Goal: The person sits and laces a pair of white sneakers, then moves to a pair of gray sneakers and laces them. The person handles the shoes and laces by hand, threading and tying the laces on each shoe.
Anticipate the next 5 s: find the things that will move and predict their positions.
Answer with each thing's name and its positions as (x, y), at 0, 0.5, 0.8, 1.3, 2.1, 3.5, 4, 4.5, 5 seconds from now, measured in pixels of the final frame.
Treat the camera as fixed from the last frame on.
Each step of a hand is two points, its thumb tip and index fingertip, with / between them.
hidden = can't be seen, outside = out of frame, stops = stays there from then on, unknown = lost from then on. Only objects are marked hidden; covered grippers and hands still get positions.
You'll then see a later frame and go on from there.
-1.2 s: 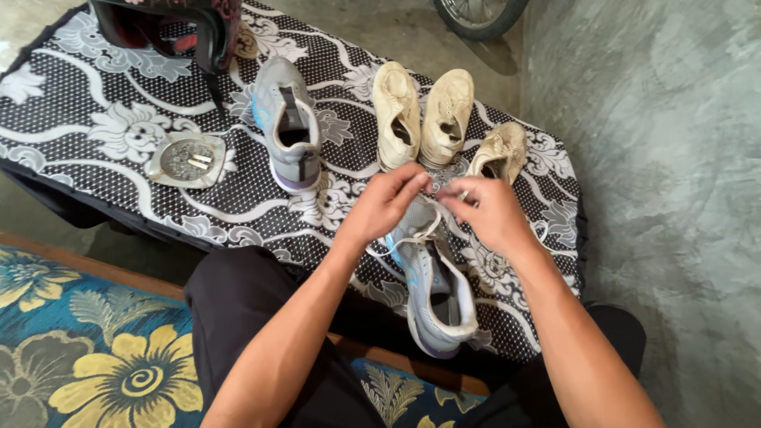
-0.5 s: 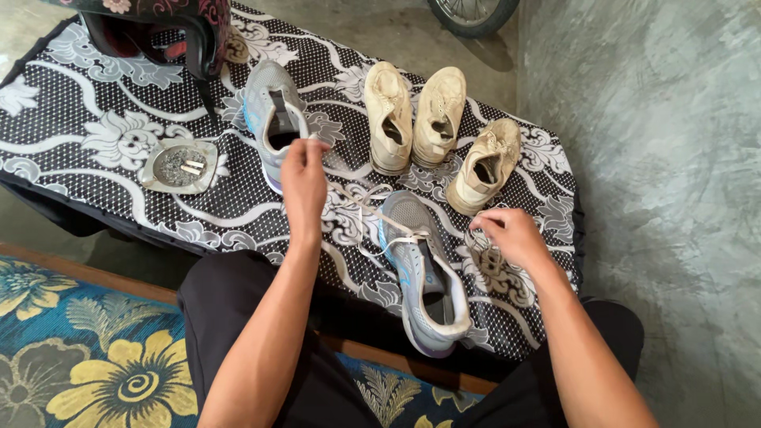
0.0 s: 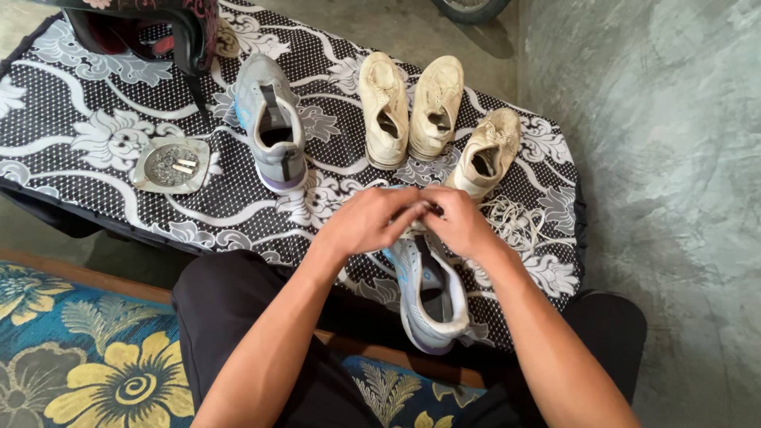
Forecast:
white shoelace: (414, 228) (392, 227) (366, 197) (417, 201) (422, 205) (408, 226) (385, 222) (432, 217) (418, 229)
left hand: (420, 210)/(420, 207) (372, 159)/(368, 156) (426, 236)/(416, 222) (422, 241)/(420, 235) (423, 243)/(422, 233) (403, 183)/(403, 188) (249, 136)/(265, 125) (423, 241)/(420, 228) (400, 195)/(401, 192)
right hand: (418, 211)/(412, 202) (483, 207)/(482, 226) (455, 213)/(449, 227) (442, 224)/(435, 228) (435, 237)/(436, 229) (427, 253)/(428, 224) (428, 251)/(432, 240) (433, 247)/(433, 232) (432, 250)/(433, 232)

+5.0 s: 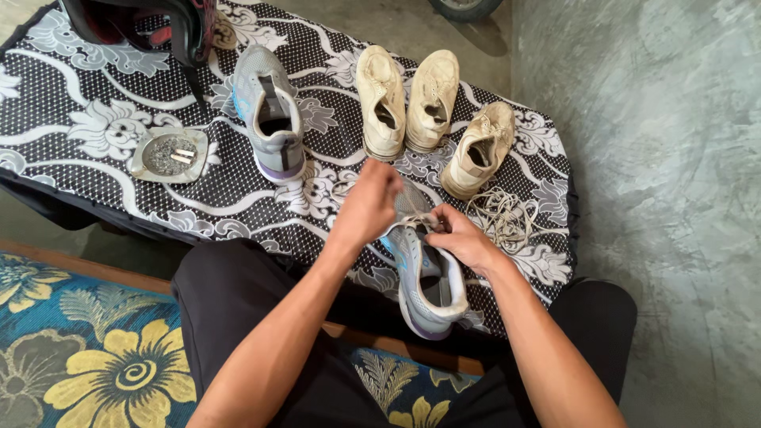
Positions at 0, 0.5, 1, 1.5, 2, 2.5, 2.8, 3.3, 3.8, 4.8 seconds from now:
white shoelace: (411, 219) (412, 216) (449, 210) (516, 201) (419, 223) (416, 220) (418, 220) (420, 204) (417, 215) (417, 216)
left hand: (393, 187)/(395, 184) (419, 190)/(420, 186) (414, 233)/(414, 223) (403, 227)/(408, 219) (414, 198)/(411, 176) (422, 213)/(422, 196) (414, 212)/(410, 205) (402, 225)/(398, 226) (405, 230)/(404, 230) (403, 236)/(404, 230)
right hand: (426, 241)/(427, 224) (421, 240)/(420, 212) (523, 143)/(528, 165) (710, 94)/(687, 107) (477, 178)/(465, 191) (427, 203)/(432, 211) (424, 207)/(428, 217) (465, 172)/(478, 156) (418, 243)/(424, 236) (421, 247)/(419, 237)

